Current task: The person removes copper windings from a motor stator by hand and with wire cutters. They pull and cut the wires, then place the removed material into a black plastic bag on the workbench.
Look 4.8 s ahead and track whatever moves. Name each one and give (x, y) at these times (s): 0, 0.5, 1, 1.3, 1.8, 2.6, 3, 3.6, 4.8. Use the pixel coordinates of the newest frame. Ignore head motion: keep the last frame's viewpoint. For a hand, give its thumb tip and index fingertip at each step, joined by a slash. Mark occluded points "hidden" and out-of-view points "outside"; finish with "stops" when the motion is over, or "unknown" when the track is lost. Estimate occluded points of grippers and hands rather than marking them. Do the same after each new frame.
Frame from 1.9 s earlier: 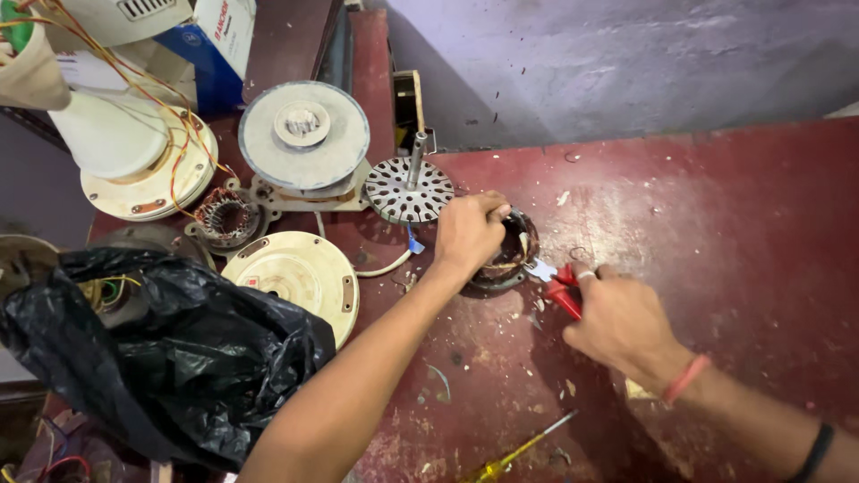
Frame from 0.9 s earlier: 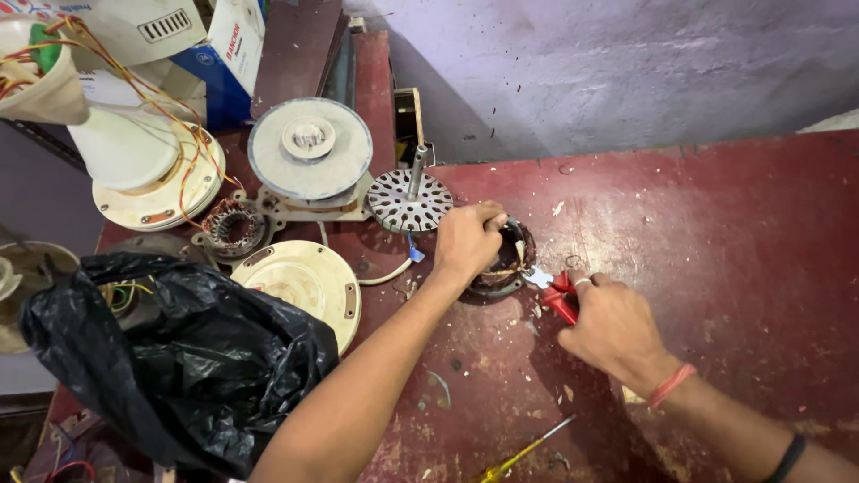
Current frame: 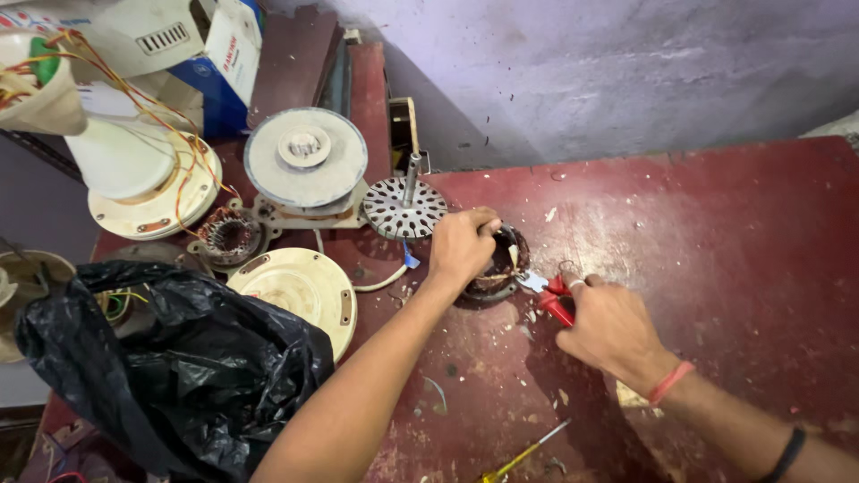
ring-shaped motor stator with dark copper windings: (491, 264) (488, 255) (494, 260) (489, 253) (491, 261) (484, 247) (488, 261) (479, 279) (488, 257)
red-handled wire cutters: (553, 295) (551, 286) (551, 293) (550, 288) (553, 288) (644, 303) (623, 321) (572, 296) (559, 292)
left hand: (493, 221)/(497, 216) (491, 214)/(496, 208) (492, 220)/(496, 215) (491, 213)/(495, 209) (491, 221)/(495, 215) (532, 267)/(503, 249) (510, 298)/(508, 277) (473, 249)/(465, 231) (487, 227)/(492, 214)
right hand: (572, 320)/(569, 282) (576, 318)/(578, 282) (564, 314)/(562, 282) (566, 316)/(564, 274) (573, 315)/(580, 293) (632, 334)/(623, 311) (641, 356)/(603, 336) (605, 330)/(577, 270) (575, 331)/(577, 281)

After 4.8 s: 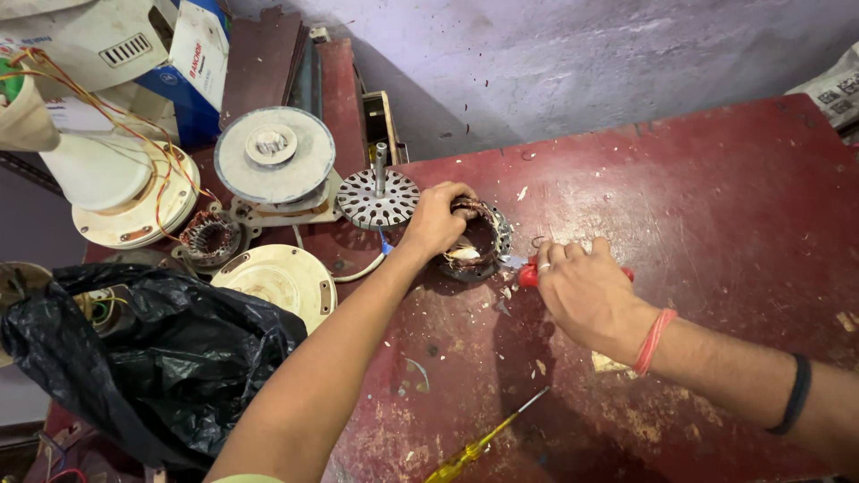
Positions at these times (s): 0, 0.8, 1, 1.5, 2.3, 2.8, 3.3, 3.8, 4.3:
right hand: (557, 306)/(557, 257) (548, 293)/(557, 232) (562, 280)/(558, 225) (561, 282)/(564, 241) (556, 275)/(565, 241) (573, 301)/(562, 230) (573, 305)/(560, 234) (577, 316)/(554, 240) (564, 317)/(547, 242)

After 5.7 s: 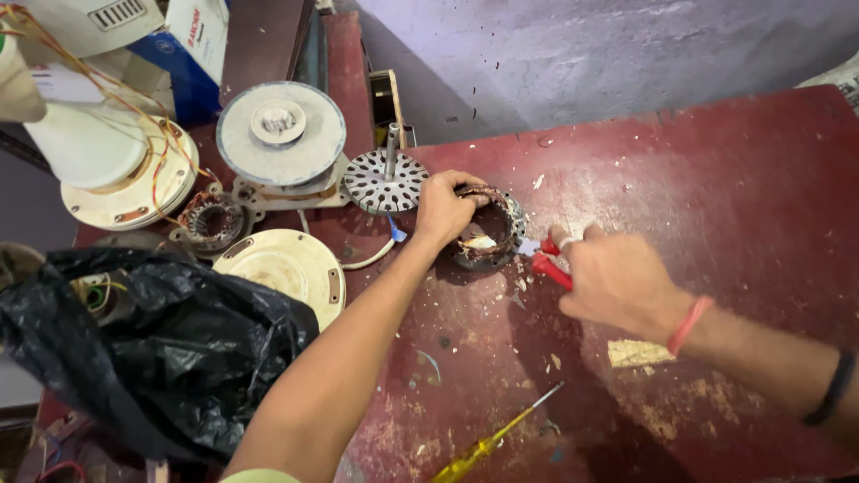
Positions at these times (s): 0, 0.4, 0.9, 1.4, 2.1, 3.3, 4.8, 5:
ring-shaped motor stator with dark copper windings: (485, 231) (480, 230) (483, 232) (477, 231) (494, 248) (490, 247) (485, 236) (486, 241)
red-handled wire cutters: (550, 259) (550, 259) (553, 255) (556, 256) (622, 249) (574, 238) (570, 246) (570, 245)
left hand: (483, 200)/(482, 186) (478, 201)/(476, 188) (477, 199)/(476, 187) (470, 204)/(474, 187) (494, 232)/(478, 224) (496, 220)/(477, 226) (501, 206)/(485, 210) (502, 215)/(484, 218)
right hand: (576, 288)/(561, 234) (573, 297)/(555, 234) (585, 281)/(572, 243) (581, 290)/(569, 238) (658, 291)/(641, 287) (652, 248)/(589, 232) (631, 291)/(598, 256) (646, 280)/(591, 246)

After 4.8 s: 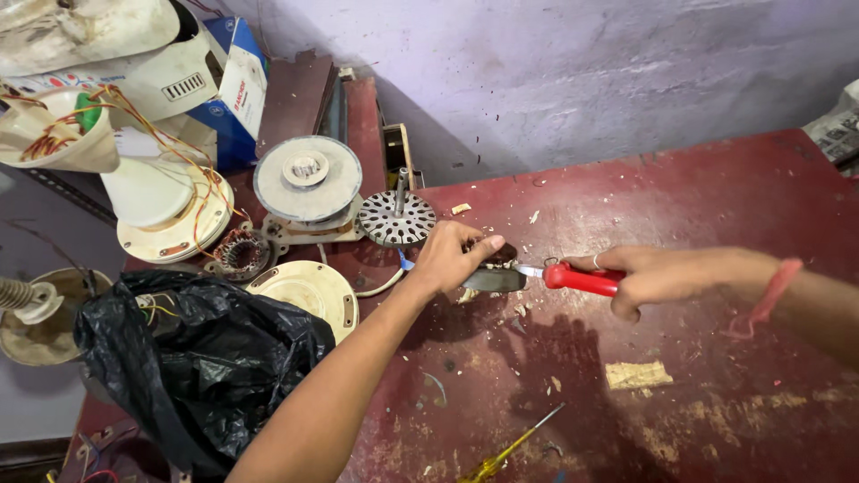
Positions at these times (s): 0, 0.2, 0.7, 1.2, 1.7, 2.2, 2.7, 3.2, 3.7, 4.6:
ring-shaped motor stator with dark copper windings: (489, 268) (489, 273) (491, 281) (487, 274) (490, 276) (490, 269) (505, 278) (520, 268) (524, 275) (507, 270)
red-handled wire cutters: (569, 278) (569, 276) (571, 304) (569, 281) (562, 285) (559, 286) (585, 273) (630, 259) (589, 265) (584, 250)
left hand: (502, 240)/(487, 245) (502, 248)/(487, 252) (502, 254)/(485, 263) (489, 246)/(475, 260) (497, 248)/(476, 269) (501, 236)/(490, 251) (501, 283)/(481, 273) (500, 236)/(494, 258) (508, 249)/(509, 271) (499, 245)/(496, 258)
right hand: (629, 319)/(597, 287) (641, 307)/(589, 277) (621, 347)/(580, 292) (629, 320)/(573, 268) (614, 324)/(575, 287) (596, 330)/(574, 280) (636, 298)/(584, 254) (696, 268)/(653, 261) (653, 264)/(628, 266) (655, 246)/(647, 247)

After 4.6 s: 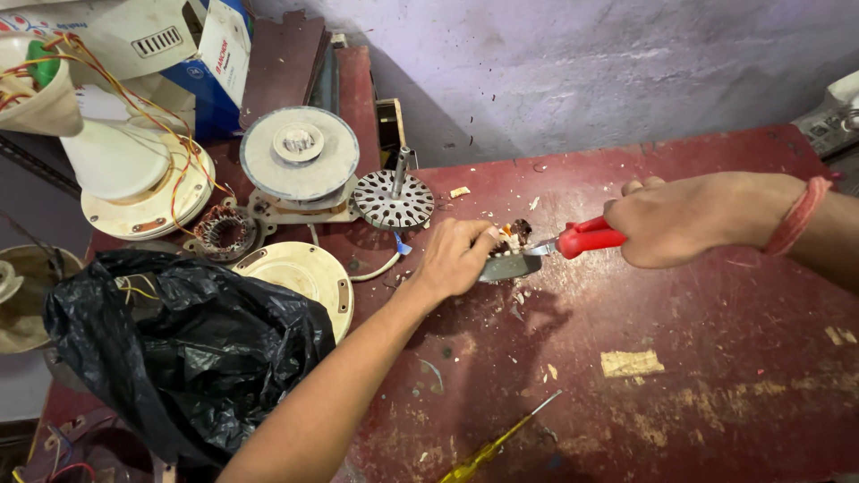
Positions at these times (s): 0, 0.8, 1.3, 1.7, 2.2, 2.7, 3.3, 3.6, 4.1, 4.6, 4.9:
ring-shaped motor stator with dark copper windings: (503, 256) (506, 262) (504, 259) (484, 250) (473, 273) (485, 271) (499, 272) (498, 271) (500, 263) (500, 270) (483, 255)
red-handled wire cutters: (581, 239) (570, 257) (561, 262) (542, 249) (520, 294) (607, 278) (581, 266) (569, 266) (562, 264) (566, 285) (546, 281)
left hand: (497, 230)/(491, 244) (505, 237)/(497, 246) (491, 231)/(491, 240) (471, 225)/(465, 244) (497, 251)/(495, 238) (481, 242)/(499, 239) (509, 256)/(512, 243) (512, 259)/(510, 237) (517, 242)/(500, 239) (520, 244)/(493, 246) (504, 242)/(483, 238)
right hand: (652, 237)/(643, 237) (638, 263)/(630, 260) (604, 279)/(588, 273) (580, 281)/(581, 277) (563, 335)/(569, 328) (651, 318)/(629, 297) (653, 282)/(601, 263) (633, 277)/(604, 272) (626, 279)/(596, 274) (610, 313)/(550, 276) (570, 313)/(530, 255)

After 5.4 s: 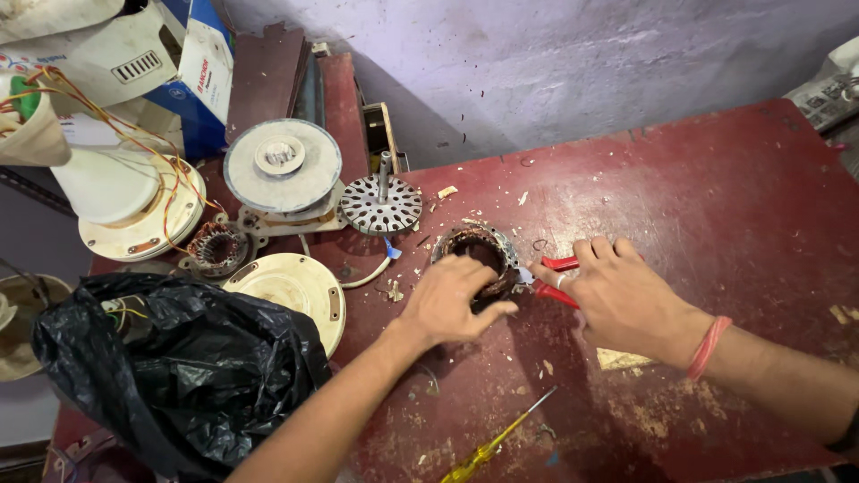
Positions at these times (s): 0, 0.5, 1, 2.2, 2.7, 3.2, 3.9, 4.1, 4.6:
ring-shaped motor stator with dark copper windings: (475, 264) (476, 274) (477, 269) (474, 258) (481, 262) (494, 253) (498, 253) (502, 258) (503, 265)
red-handled wire cutters: (554, 279) (550, 294) (550, 293) (587, 276) (581, 260) (573, 239) (564, 240) (563, 250) (565, 267)
left hand: (507, 303)/(487, 281) (491, 245)/(488, 233) (489, 241)/(480, 223) (510, 278)/(499, 272) (481, 241)/(477, 233) (500, 223)/(484, 233) (506, 225)/(491, 238) (514, 221)/(493, 233) (517, 229)/(497, 240)
right hand: (580, 328)/(530, 259) (575, 332)/(528, 271) (571, 330)/(530, 267) (606, 315)/(585, 283) (625, 295)/(594, 281) (629, 256)/(574, 221) (619, 243)/(607, 238) (619, 251)/(612, 247) (614, 293)/(561, 260)

